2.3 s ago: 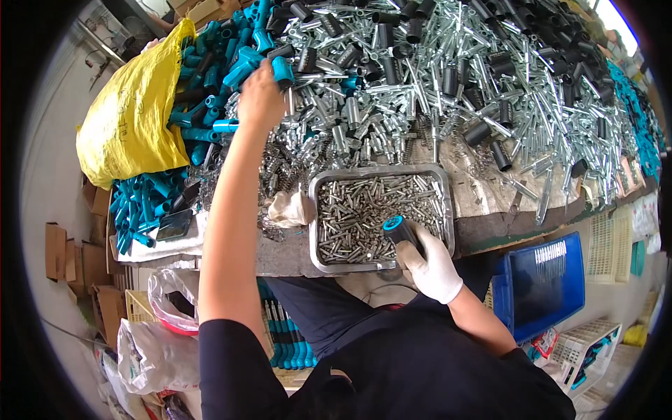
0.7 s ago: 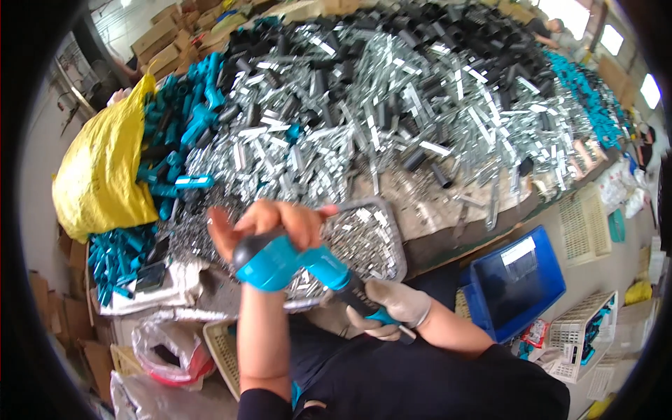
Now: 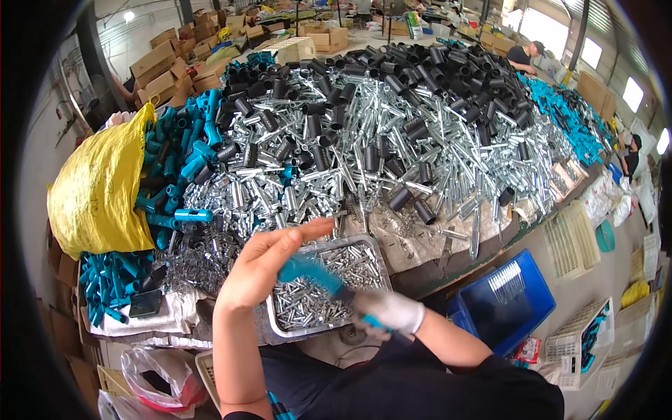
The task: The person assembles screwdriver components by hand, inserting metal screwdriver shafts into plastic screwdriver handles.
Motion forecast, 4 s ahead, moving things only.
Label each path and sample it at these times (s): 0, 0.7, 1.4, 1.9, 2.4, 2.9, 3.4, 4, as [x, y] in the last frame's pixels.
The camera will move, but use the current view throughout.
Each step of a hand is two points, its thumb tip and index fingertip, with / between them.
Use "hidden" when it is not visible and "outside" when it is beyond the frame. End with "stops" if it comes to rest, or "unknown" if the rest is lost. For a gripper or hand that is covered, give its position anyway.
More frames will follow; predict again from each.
teal pistol-grip handle: [301, 269] [293, 309] [347, 229] [477, 278] [464, 279] [467, 279] [468, 281] [463, 264]
teal and black tool body with metal barrel: [364, 312] [363, 346] [380, 304] [421, 287] [414, 287] [414, 299] [414, 298] [408, 311]
threaded metal nozzle: hidden hidden hidden hidden [331, 303] [345, 320] [341, 317] [346, 349]
left hand: [300, 232]/[325, 228] [296, 230]/[316, 228] [386, 221]/[373, 225] [255, 244]/[261, 237] [339, 310]/[328, 293] [344, 323]/[337, 320] [348, 333]/[342, 315] [371, 365]/[369, 340]
right hand: [352, 300]/[347, 312] [349, 339]/[340, 352] [359, 316]/[361, 313] [412, 284]/[377, 284] [383, 300]/[372, 283] [379, 317]/[370, 300] [382, 311]/[372, 297] [374, 340]/[369, 328]

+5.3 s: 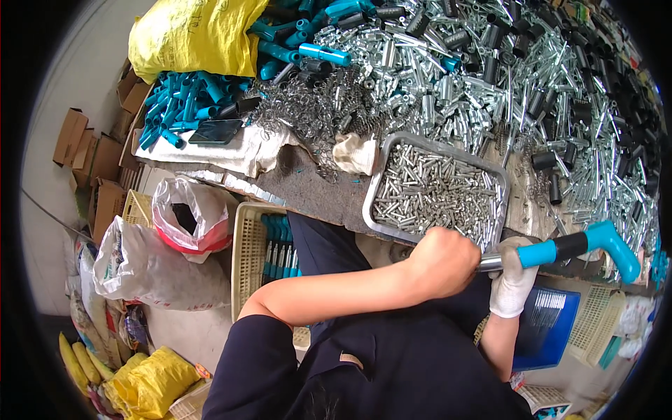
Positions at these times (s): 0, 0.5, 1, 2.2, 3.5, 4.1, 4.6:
teal pistol-grip handle: [613, 247] [612, 243] [619, 246] [438, 271] hidden hidden hidden
teal and black tool body with metal barrel: [537, 254] [547, 261] [537, 250] [417, 260] hidden hidden hidden
left hand: [479, 285]/[456, 283] [493, 299]/[466, 309] [473, 281]/[456, 278] [389, 231]/[386, 213] [391, 233]/[388, 211] [433, 296]/[438, 289] [447, 283]/[451, 272]
right hand: [511, 255]/[510, 257] [515, 267]/[511, 261] [507, 252]/[507, 252] [433, 277]/[441, 270] [407, 262]/[410, 249] [401, 273]/[403, 263] [413, 273]/[414, 263]

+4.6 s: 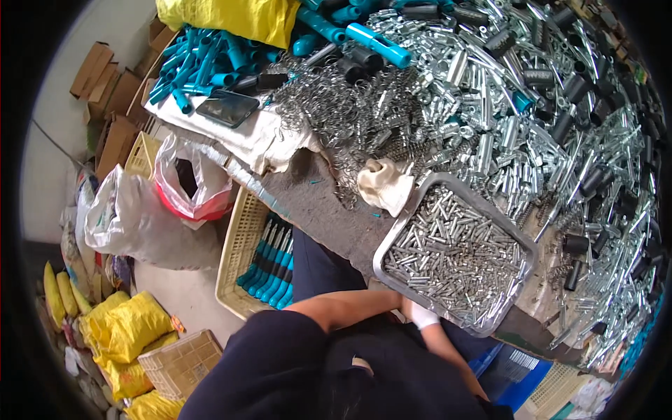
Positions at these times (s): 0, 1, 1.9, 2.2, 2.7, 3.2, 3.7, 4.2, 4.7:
teal pistol-grip handle: hidden [400, 308] [319, 232] [319, 232] hidden hidden hidden hidden hidden
teal and black tool body with metal barrel: hidden [403, 299] [300, 263] [300, 263] hidden hidden hidden hidden hidden
left hand: [433, 313]/[439, 302] [373, 336]/[366, 323] [261, 239]/[262, 249] [300, 223]/[297, 230] [304, 214]/[302, 218] [228, 231]/[209, 225] [306, 216]/[287, 185] [334, 192]/[319, 166] [399, 210]/[389, 187]
right hand: [402, 298]/[406, 288] [441, 263]/[431, 257] [446, 282]/[437, 281] [444, 286]/[435, 286] [418, 300]/[411, 301] outside outside [498, 133]/[517, 147] [423, 129]/[438, 146]

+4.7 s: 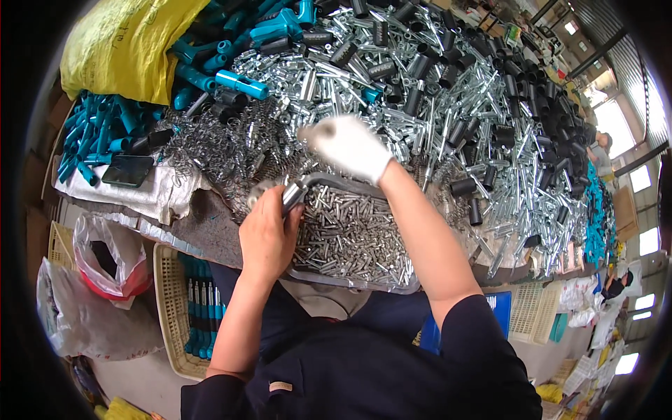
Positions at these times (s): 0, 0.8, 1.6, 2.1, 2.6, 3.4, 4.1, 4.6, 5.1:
metal sleeve: [291, 196] [353, 232] [297, 226] [267, 229] [269, 223] [383, 300] [357, 231] [357, 227] [398, 261]
short metal shaft: hidden [389, 194] [267, 217] [255, 249] [258, 244] [365, 304] hidden hidden [387, 274]
left hand: [299, 210]/[285, 192] [356, 250]/[351, 237] [288, 246]/[281, 203] [268, 244]/[260, 255] [270, 240]/[269, 254] [375, 313]/[387, 287] [355, 238]/[356, 244] [354, 236]/[355, 240] [408, 278]/[401, 274]
right hand: [301, 136]/[319, 148] [372, 235]/[363, 200] [319, 237]/[326, 235] [327, 141]/[336, 137] [350, 119]/[359, 116] [403, 309]/[396, 290] [463, 313]/[464, 312] [467, 311]/[467, 312] [482, 300]/[475, 295]

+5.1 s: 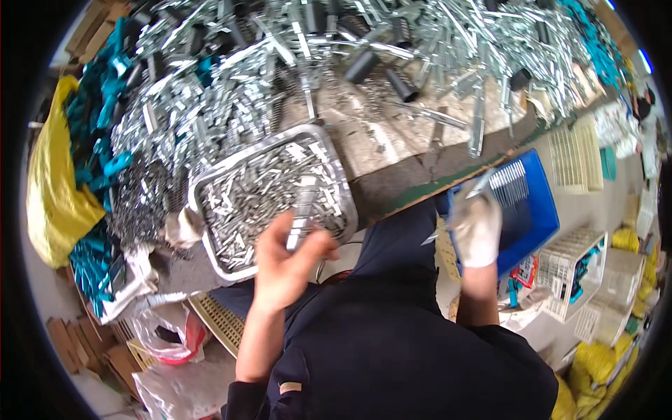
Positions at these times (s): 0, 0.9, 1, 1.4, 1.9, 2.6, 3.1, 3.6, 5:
metal sleeve: [301, 218] [267, 245] [271, 242] [268, 236] [263, 221] [273, 220] hidden hidden hidden
short metal shaft: [294, 240] [253, 268] [256, 266] hidden hidden hidden hidden hidden hidden
long thin metal pin shaft: [464, 204] [313, 178] [299, 195] [286, 205] [272, 201] hidden hidden hidden hidden
smartphone: [117, 277] [117, 277] [117, 277] [117, 277] [117, 277] [117, 277] [115, 284] [109, 280] [159, 267]
left hand: [324, 231]/[319, 228] [260, 267]/[265, 267] [264, 265]/[268, 266] [260, 256]/[272, 271] [257, 237]/[265, 253] [269, 226]/[279, 225] [287, 224]/[299, 219] [279, 217]/[288, 205] [303, 230]/[297, 194]
right hand: [472, 195]/[462, 189] [342, 146]/[332, 142] [313, 176]/[304, 174] [288, 207]/[279, 202] [274, 185]/[274, 180] [112, 172]/[106, 149] [126, 287]/[115, 253] [126, 278]/[103, 249] [185, 276]/[169, 234]

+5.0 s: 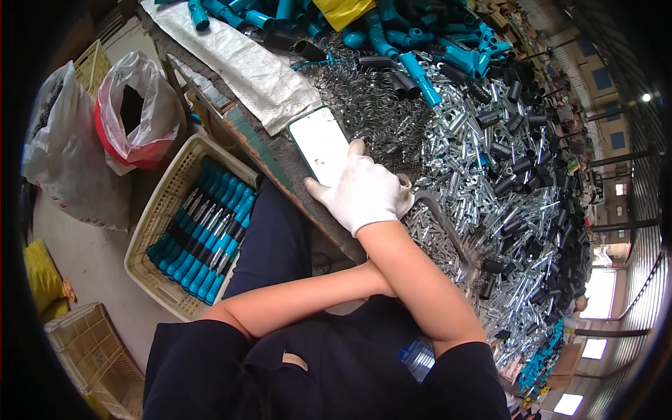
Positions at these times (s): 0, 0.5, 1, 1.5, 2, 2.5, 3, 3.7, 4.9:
metal sleeve: hidden hidden hidden hidden [425, 259] [419, 265] [421, 263] [420, 291] hidden
long thin metal pin shaft: hidden hidden hidden hidden [441, 258] [436, 262] [434, 261] [434, 294] hidden
smartphone: [322, 147] [318, 151] [323, 148] [318, 159] [337, 166] stops
slotted teal plastic tube: [420, 79] [420, 79] [420, 79] [420, 79] [420, 79] [420, 79] [474, 124] [452, 307] [437, 258]
left hand: [418, 293]/[428, 273] [419, 280]/[413, 266] [412, 289]/[419, 268] [409, 292]/[413, 269] [424, 267]/[409, 259] [419, 271]/[405, 264] [415, 269]/[398, 265] [419, 297]/[405, 293] [431, 267]/[427, 253]
right hand: [315, 184]/[362, 158] [306, 189]/[352, 163] [319, 186]/[361, 158] [317, 194]/[358, 156] [504, 205]/[502, 198] [470, 149]/[473, 139] [472, 140]/[476, 130] [463, 309]/[457, 306] [434, 285]/[436, 282]

